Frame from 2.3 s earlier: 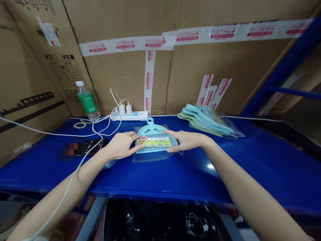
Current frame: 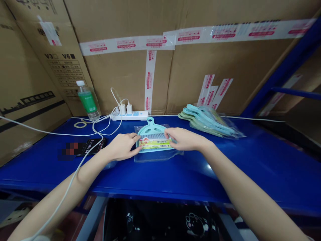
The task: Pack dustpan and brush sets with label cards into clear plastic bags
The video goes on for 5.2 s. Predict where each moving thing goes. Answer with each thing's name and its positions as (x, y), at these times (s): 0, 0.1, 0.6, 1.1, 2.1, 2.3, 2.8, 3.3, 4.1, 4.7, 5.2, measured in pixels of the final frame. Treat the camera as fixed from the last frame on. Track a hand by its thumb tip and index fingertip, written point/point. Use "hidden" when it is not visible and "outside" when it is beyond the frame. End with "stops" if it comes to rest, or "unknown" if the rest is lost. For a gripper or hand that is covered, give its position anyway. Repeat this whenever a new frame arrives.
light blue dustpan and brush set in clear bag with label card: (154, 140) (154, 141) (154, 142) (154, 142) (155, 145) stops
left hand: (141, 146)/(140, 138) (140, 146)/(140, 138) (142, 149)/(145, 144) (143, 147)/(144, 147) (139, 154)/(141, 157) (139, 155)/(142, 159) (142, 156)/(143, 157) (141, 155)/(141, 159) (144, 157)/(145, 160) (143, 158)/(144, 161) (144, 175)/(143, 161)
right hand: (173, 144)/(166, 142) (172, 144)/(167, 145) (164, 151)/(167, 149) (162, 151)/(166, 147) (171, 158)/(169, 158) (167, 160)/(168, 160) (165, 163)/(165, 158) (165, 158)/(165, 161) (159, 160)/(158, 159) (158, 159)/(151, 161) (162, 162)/(148, 157)

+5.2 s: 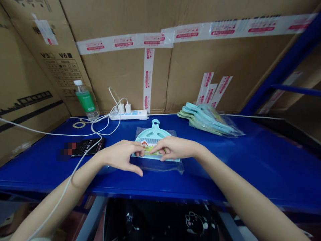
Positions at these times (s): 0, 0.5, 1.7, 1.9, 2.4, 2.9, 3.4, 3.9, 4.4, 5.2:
left hand: (142, 175)/(141, 160) (142, 152)/(141, 155) (142, 147)/(141, 152) (142, 146)/(140, 150) (139, 144)/(136, 146) (137, 151)/(138, 149) (138, 152)/(151, 156) (140, 154)/(156, 158) (140, 154)/(156, 158) (132, 150)/(146, 158)
right hand: (161, 161)/(147, 156) (162, 160)/(147, 155) (173, 150)/(165, 151) (172, 148)/(165, 148) (173, 148)/(164, 147) (177, 155)/(172, 154) (176, 154)/(170, 157) (161, 159)/(169, 156) (159, 156)/(168, 155) (174, 157)/(170, 152)

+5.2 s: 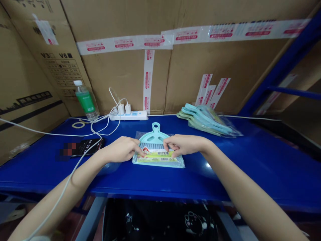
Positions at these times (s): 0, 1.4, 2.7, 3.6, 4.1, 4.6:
left hand: (132, 150)/(145, 158) (144, 155)/(144, 156) (133, 152)/(147, 158) (130, 153)/(138, 161) (131, 153)/(136, 160) (133, 153)/(134, 159)
right hand: (174, 157)/(170, 152) (162, 158)/(165, 151) (174, 153)/(175, 149) (179, 153)/(177, 150) (181, 155)/(178, 151) (181, 155)/(178, 151)

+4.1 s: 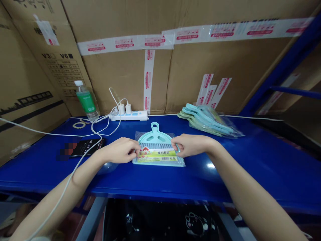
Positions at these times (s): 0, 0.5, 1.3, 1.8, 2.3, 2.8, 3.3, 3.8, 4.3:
left hand: (131, 153)/(136, 160) (134, 153)/(134, 159) (138, 152)/(134, 159) stops
right hand: (182, 155)/(178, 152) (182, 155)/(178, 152) (177, 154)/(178, 152) (174, 155)/(179, 152) (173, 154)/(178, 151) (173, 154)/(179, 151) (174, 153)/(178, 151) (172, 146)/(175, 147) (177, 146)/(174, 148)

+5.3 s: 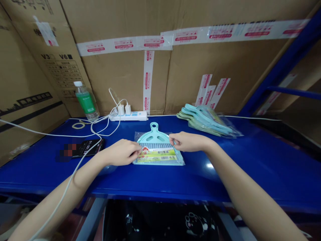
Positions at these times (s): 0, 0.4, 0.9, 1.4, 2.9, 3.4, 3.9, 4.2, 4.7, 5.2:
left hand: (137, 153)/(135, 159) (137, 152)/(135, 159) (137, 152)/(135, 159) (137, 152)/(135, 159) (137, 152)/(135, 159) (138, 161)/(144, 167) (142, 158)/(145, 162) (140, 156)/(144, 160) (142, 156)/(143, 158) (142, 153)/(142, 154)
right hand: (178, 147)/(174, 148) (178, 147)/(173, 148) (178, 147)/(173, 148) (178, 147)/(173, 147) (180, 149)/(175, 149) (182, 144)/(176, 146) (169, 140)/(170, 132) (172, 137)/(170, 131) (167, 132)/(162, 130) (167, 135)/(160, 131)

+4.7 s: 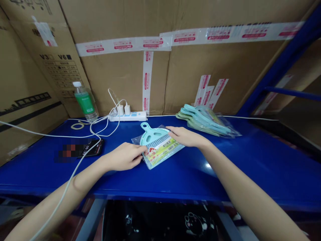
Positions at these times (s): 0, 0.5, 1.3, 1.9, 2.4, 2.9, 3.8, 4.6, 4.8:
left hand: (142, 156)/(143, 158) (142, 153)/(142, 155) (126, 145)/(127, 142) (126, 147)/(126, 146) stops
right hand: (167, 133)/(161, 131) (166, 135)/(160, 131) (176, 136)/(175, 140) (173, 137)/(173, 141) stops

